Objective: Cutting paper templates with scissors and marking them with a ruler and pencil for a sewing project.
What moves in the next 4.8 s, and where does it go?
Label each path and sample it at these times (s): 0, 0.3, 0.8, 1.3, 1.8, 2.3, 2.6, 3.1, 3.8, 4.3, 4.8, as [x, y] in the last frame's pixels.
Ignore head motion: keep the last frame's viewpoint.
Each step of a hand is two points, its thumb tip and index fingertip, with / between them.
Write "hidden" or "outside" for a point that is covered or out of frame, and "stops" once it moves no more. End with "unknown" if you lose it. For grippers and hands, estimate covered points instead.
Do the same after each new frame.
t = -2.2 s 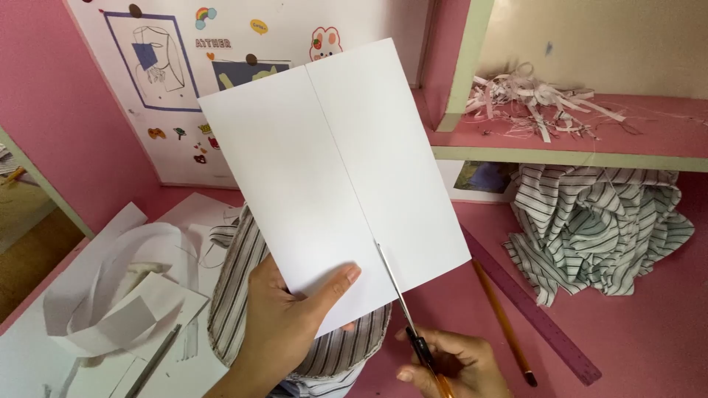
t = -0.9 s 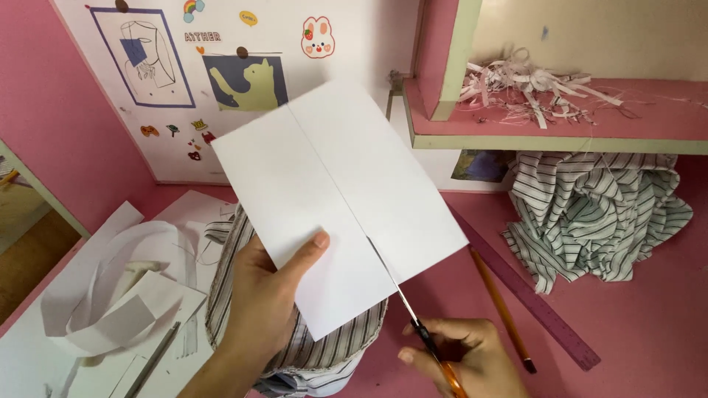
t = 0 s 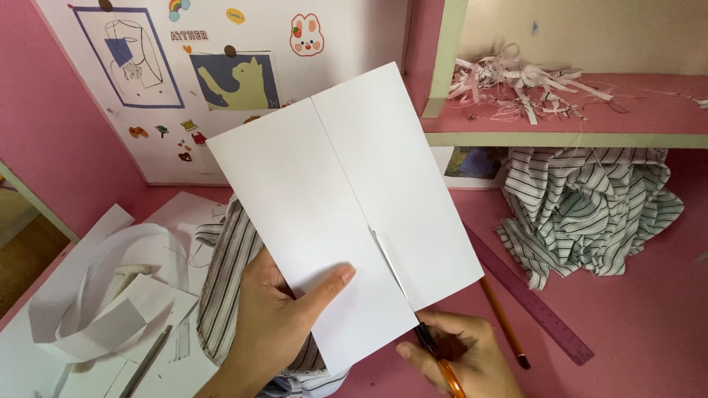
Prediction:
white paper sheet (wider piece): [312, 227] [313, 229] [312, 229] [312, 230] [314, 232] [309, 244] [319, 248] [354, 276] stops
white paper template strip: [400, 186] [400, 186] [397, 186] [397, 187] [400, 187] [385, 200] [395, 198] [434, 213] [433, 218] stops
left hand: [352, 272]/[326, 264] [351, 271]/[329, 258] [351, 269]/[327, 253] [352, 271]/[327, 261] [350, 271]/[328, 249] [316, 238]/[300, 263] [328, 246]/[311, 262] [366, 282]/[324, 317] [368, 285]/[331, 318] [366, 284]/[343, 310] [365, 282]/[345, 306]
right hand: [395, 347]/[393, 339] [397, 345]/[397, 342] [397, 346]/[408, 353] [399, 347]/[389, 331] [398, 351]/[401, 337] [429, 373]/[402, 297] [412, 366]/[403, 310] [407, 371]/[403, 324] [413, 365]/[406, 321] [410, 359]/[409, 318] [406, 358]/[404, 325]

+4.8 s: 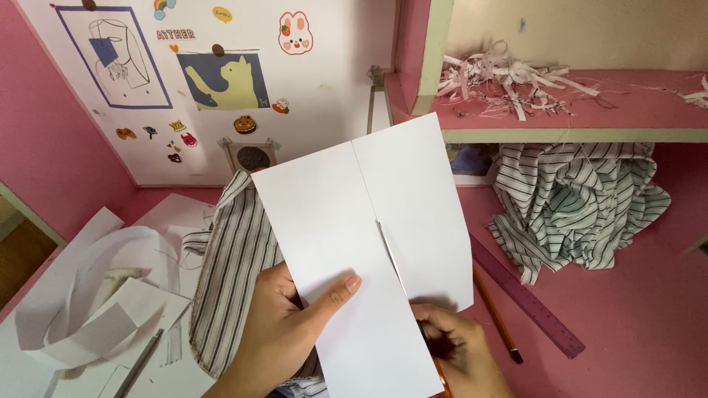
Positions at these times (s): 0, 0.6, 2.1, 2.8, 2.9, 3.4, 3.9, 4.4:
white paper sheet (wider piece): [345, 277] [345, 279] [355, 318] [355, 322] [355, 323] [354, 322] [352, 326] [359, 334]
white paper template strip: [420, 216] [420, 217] [424, 240] [424, 240] [424, 241] [422, 241] [415, 248] [428, 254]
orange-handled scissors: [418, 320] [417, 320] [418, 326] stops
left hand: [357, 279]/[338, 303] [356, 280]/[334, 304] [358, 280]/[342, 298] [357, 280]/[347, 285] [356, 278]/[343, 292] [356, 275]/[343, 288] [331, 256]/[316, 286] [348, 270]/[328, 302]
right hand: [400, 354]/[398, 322] [402, 352]/[398, 318] [398, 364]/[394, 325] [398, 365]/[391, 320] [397, 363]/[394, 317] [400, 357]/[399, 313] [404, 368]/[403, 323] [400, 370]/[399, 325]

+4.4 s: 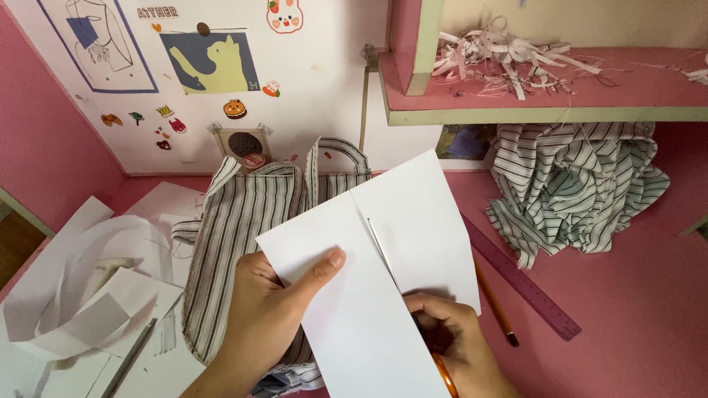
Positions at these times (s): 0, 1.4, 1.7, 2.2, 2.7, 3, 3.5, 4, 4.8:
white paper sheet (wider piece): [354, 321] [356, 325] [356, 325] [355, 324] [353, 324] [352, 329] [357, 336] stops
white paper template strip: [425, 239] [432, 246] [430, 246] [430, 246] [427, 245] [421, 246] [437, 259] stops
left hand: [342, 256]/[322, 289] [349, 268]/[332, 298] [349, 266]/[326, 299] [349, 264]/[332, 293] [347, 263]/[336, 285] [332, 248]/[314, 288] [347, 263]/[330, 299] stops
right hand: [397, 356]/[396, 311] [393, 354]/[391, 315] [401, 351]/[397, 307] [399, 347]/[396, 305] [401, 344]/[395, 302] [396, 357]/[394, 310] [395, 349]/[394, 305] [397, 350]/[393, 303] [407, 343]/[394, 301]

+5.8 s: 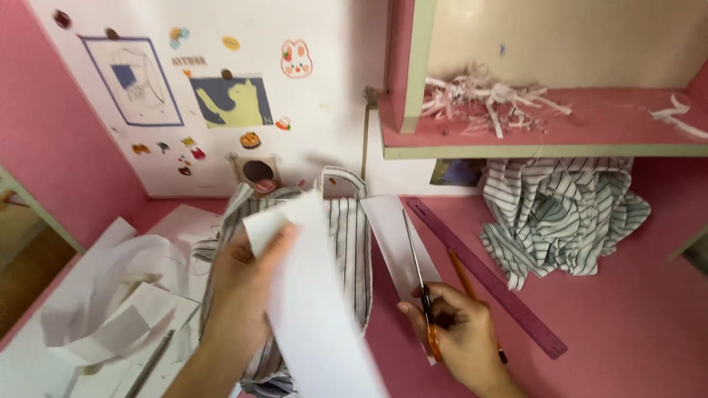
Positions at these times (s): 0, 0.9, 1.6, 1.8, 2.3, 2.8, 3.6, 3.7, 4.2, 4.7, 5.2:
white paper sheet (wider piece): [313, 312] [135, 235] [170, 249] stops
white paper template strip: [398, 260] [398, 260] [398, 260] [398, 260] [398, 260] [416, 301] [430, 328] [442, 328] [408, 340] [366, 346] [369, 324]
orange-handled scissors: [425, 298] [421, 280] [537, 272] [543, 279] [544, 291] stops
small striped fabric backpack: [341, 265] [341, 265] [341, 265] [290, 289] [294, 307] [278, 271] [309, 223] [311, 225] [310, 196] stops
left hand: [295, 230]/[293, 226] [76, 197]/[52, 187] outside/[274, 370] [245, 386]/[260, 361] [214, 311]/[237, 295] [304, 386]/[231, 352] [300, 198]/[298, 199] [312, 194]/[307, 196] [330, 261]/[301, 216] [327, 310]/[326, 310] [319, 294]/[314, 287]
right hand: [401, 310]/[411, 300] [402, 308]/[439, 315] [548, 299]/[552, 297] [554, 307]/[559, 309] [412, 334]/[445, 264] [443, 334]/[451, 269] [462, 337]/[444, 308] [471, 348]/[449, 319] [419, 347]/[418, 318] [368, 296]/[363, 293] [360, 270]/[365, 270]

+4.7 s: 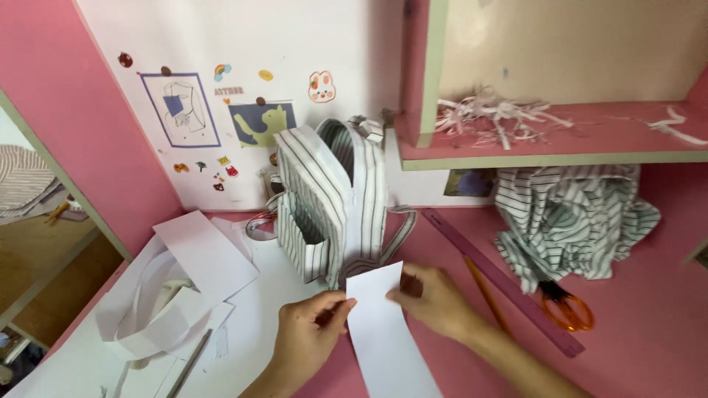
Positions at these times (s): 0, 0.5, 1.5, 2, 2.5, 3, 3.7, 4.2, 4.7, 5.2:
white paper template strip: [387, 343] [389, 317] [378, 322] [380, 320] [370, 331] [394, 356] [354, 367] stops
translucent purple ruler: [500, 280] [500, 280] [500, 280] [500, 280] [500, 280] [489, 260] [473, 233] [228, 232] [327, 189] [305, 204]
left hand: [353, 304]/[352, 305] [345, 291]/[340, 285] [338, 279]/[335, 273] [339, 281]/[337, 275] [335, 280]/[334, 276] [378, 333]/[379, 314] [382, 319]/[382, 313] [292, 274]/[308, 282] [321, 289]/[321, 286] [318, 286]/[322, 286]
right hand: [389, 293]/[384, 291] [380, 271]/[385, 271] [379, 275]/[377, 273] [382, 267]/[375, 262] [381, 283]/[379, 283] [522, 284]/[514, 287] [538, 262]/[523, 273] [350, 310]/[331, 293] [340, 318]/[335, 314] [343, 312]/[335, 306]

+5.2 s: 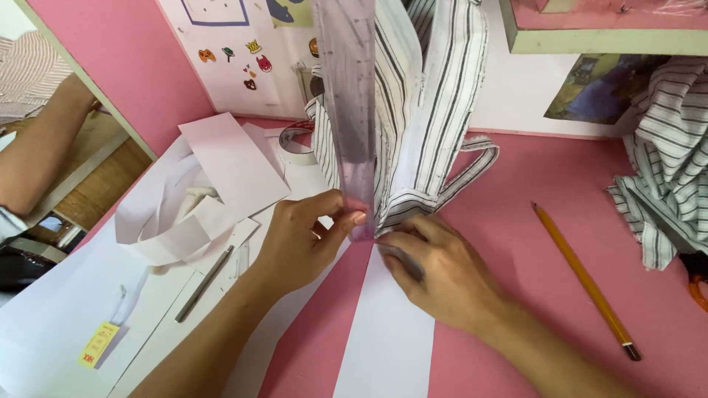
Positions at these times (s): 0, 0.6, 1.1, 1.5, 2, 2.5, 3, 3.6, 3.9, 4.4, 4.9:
small striped fabric backpack: [407, 116] [407, 116] [407, 116] [396, 102] [397, 113] [402, 110] [395, 113] [394, 112] [394, 112] stops
translucent purple ruler: [351, 99] [431, 245] [436, 176] [639, 69] [481, 94] [483, 95] [478, 98] [481, 97] [479, 97] [476, 96] [478, 79]
left hand: [359, 214]/[364, 215] [325, 205]/[314, 174] [362, 227]/[346, 163] [376, 214]/[370, 213] [367, 220]/[368, 223] [366, 218]/[365, 218] [366, 217]/[366, 217] [363, 221]/[364, 218] [366, 221]/[367, 217] [366, 221]/[368, 218] [367, 265]/[356, 253]
right hand: [387, 251]/[378, 243] outside/[592, 132] [528, 257]/[513, 261] [461, 212]/[451, 191] [452, 223]/[439, 219] [449, 218]/[452, 218] [446, 224]/[452, 227] [445, 223]/[448, 223] [446, 220]/[449, 224] stops

